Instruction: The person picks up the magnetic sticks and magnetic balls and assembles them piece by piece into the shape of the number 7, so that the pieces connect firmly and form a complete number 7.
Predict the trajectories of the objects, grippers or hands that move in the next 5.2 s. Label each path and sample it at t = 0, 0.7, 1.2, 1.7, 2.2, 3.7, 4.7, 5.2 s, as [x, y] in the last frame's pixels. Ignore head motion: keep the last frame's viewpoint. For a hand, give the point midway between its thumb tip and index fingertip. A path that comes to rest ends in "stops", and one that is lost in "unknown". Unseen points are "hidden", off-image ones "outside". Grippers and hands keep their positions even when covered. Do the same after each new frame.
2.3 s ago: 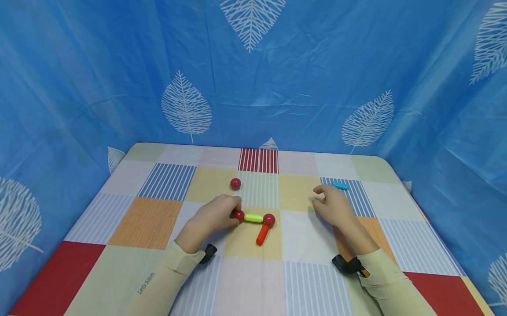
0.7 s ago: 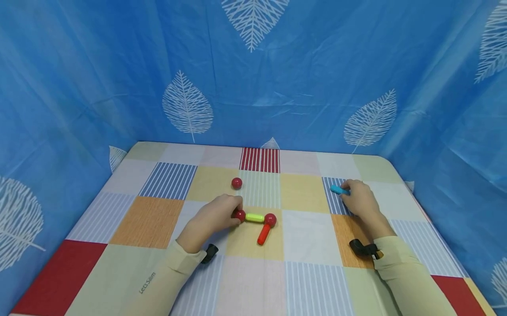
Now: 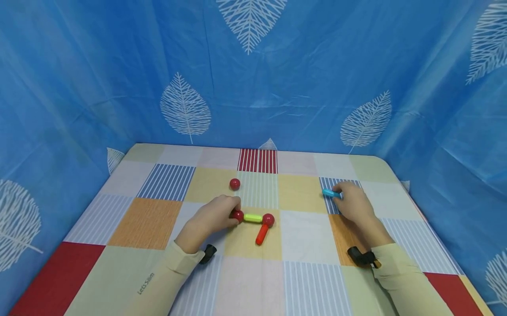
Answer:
blue magnetic stick: [332, 194] [316, 202] [305, 208] [295, 212] [285, 217] [250, 251] [246, 257] [247, 258]
left hand: [239, 219] [239, 219] [239, 219] [239, 219] [239, 219] [239, 219] [241, 216] [246, 256]
right hand: [337, 195] [321, 204] [309, 209] [300, 214] [290, 220] [254, 253] [261, 239] [261, 242]

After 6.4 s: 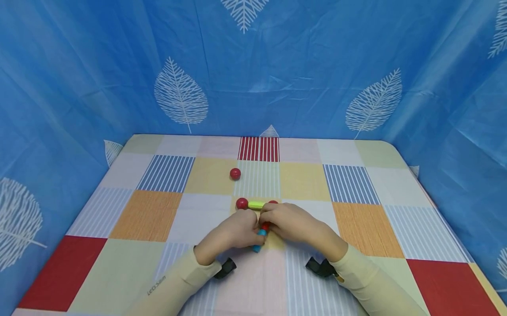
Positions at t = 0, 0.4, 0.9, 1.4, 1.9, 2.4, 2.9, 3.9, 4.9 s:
red magnetic ball: [234, 174] [234, 174] [234, 174] [234, 174] [234, 174] [235, 174] [234, 176] [223, 211] [248, 246]
left hand: [257, 239] [262, 240] [254, 221] [243, 197] [231, 180] [235, 172] [235, 176] [224, 215] [249, 253]
right hand: [265, 228] [266, 227] [269, 223] [271, 222] [264, 234] [263, 240] [261, 244] [261, 241] [260, 239]

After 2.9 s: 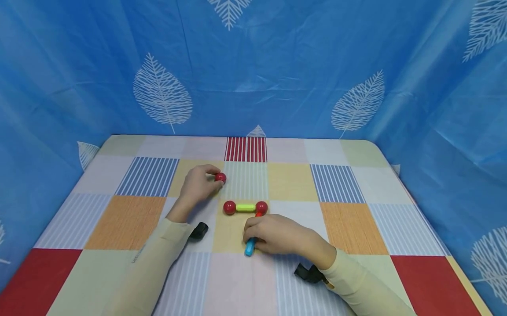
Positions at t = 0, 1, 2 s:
red magnetic ball: [220, 178] [209, 215] [236, 251]
left hand: [222, 178] [210, 220] [237, 258]

